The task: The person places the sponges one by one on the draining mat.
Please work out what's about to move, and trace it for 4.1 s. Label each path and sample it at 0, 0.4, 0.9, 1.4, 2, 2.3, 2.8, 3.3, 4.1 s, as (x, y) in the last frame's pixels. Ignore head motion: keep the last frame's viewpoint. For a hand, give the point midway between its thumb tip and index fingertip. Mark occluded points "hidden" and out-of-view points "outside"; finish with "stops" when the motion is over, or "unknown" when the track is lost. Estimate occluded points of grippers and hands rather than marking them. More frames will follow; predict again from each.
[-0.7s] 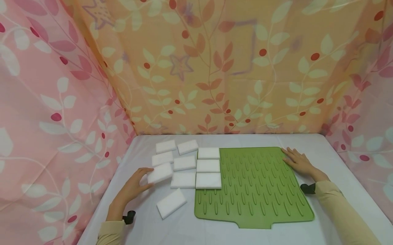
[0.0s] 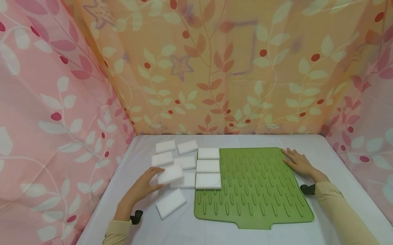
white rectangular sponge: (170, 174) (178, 176) (186, 178) (195, 181) (203, 190) (207, 194) (208, 195) (208, 200) (208, 199)
left hand: (162, 180) (169, 181) (178, 183) (187, 185) (195, 193) (199, 197) (201, 199) (200, 202) (197, 201)

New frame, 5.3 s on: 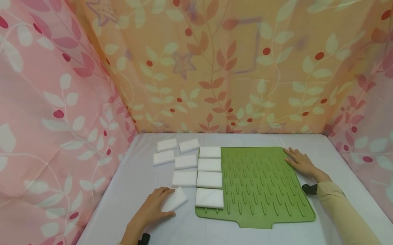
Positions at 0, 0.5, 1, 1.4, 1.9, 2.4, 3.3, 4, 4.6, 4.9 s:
white rectangular sponge: (173, 201) (172, 200) (170, 198) (171, 191) (178, 183) (190, 175) (212, 165) (223, 158) (232, 153) (234, 152)
left hand: (174, 203) (169, 205) (166, 202) (166, 195) (174, 186) (185, 179) (207, 169) (218, 161) (227, 155) (229, 154)

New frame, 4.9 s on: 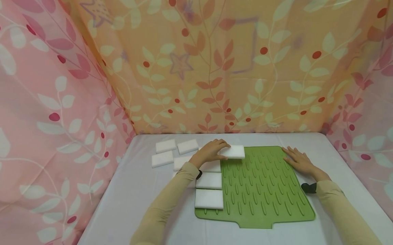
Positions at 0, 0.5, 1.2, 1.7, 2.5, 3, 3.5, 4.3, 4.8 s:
left hand: (228, 154) (230, 154) (229, 154) (230, 154) (218, 153) (208, 153) (196, 153) (175, 156) (164, 159)

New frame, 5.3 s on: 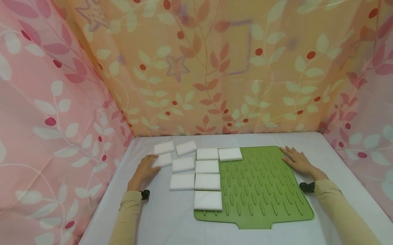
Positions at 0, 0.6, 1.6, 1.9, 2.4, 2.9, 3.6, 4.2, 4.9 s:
white rectangular sponge: (161, 161) (159, 161) (169, 155) (174, 154) (183, 155) (193, 156) (208, 157) (221, 159) (231, 165)
left hand: (157, 163) (156, 163) (165, 158) (170, 158) (180, 157) (190, 158) (206, 160) (218, 161) (229, 165)

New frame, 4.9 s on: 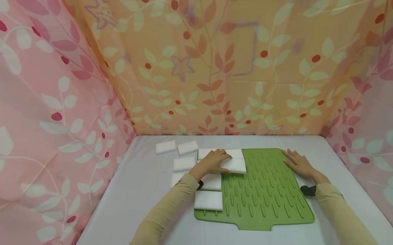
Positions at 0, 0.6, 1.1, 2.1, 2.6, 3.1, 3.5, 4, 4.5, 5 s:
left hand: (231, 166) (233, 168) (233, 169) (212, 159) (196, 154) (183, 152) (175, 150) (168, 147) (163, 147) (162, 148)

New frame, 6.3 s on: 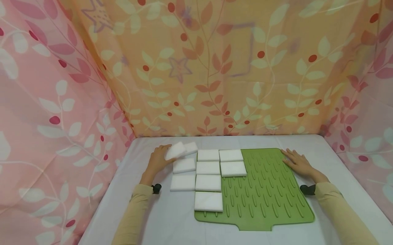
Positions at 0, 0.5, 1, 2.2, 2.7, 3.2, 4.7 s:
white rectangular sponge: (174, 151) (188, 156) (198, 160) (225, 172) (235, 180) (238, 185) (236, 184)
left hand: (172, 153) (187, 158) (197, 161) (223, 173) (234, 180) (238, 185) (235, 185)

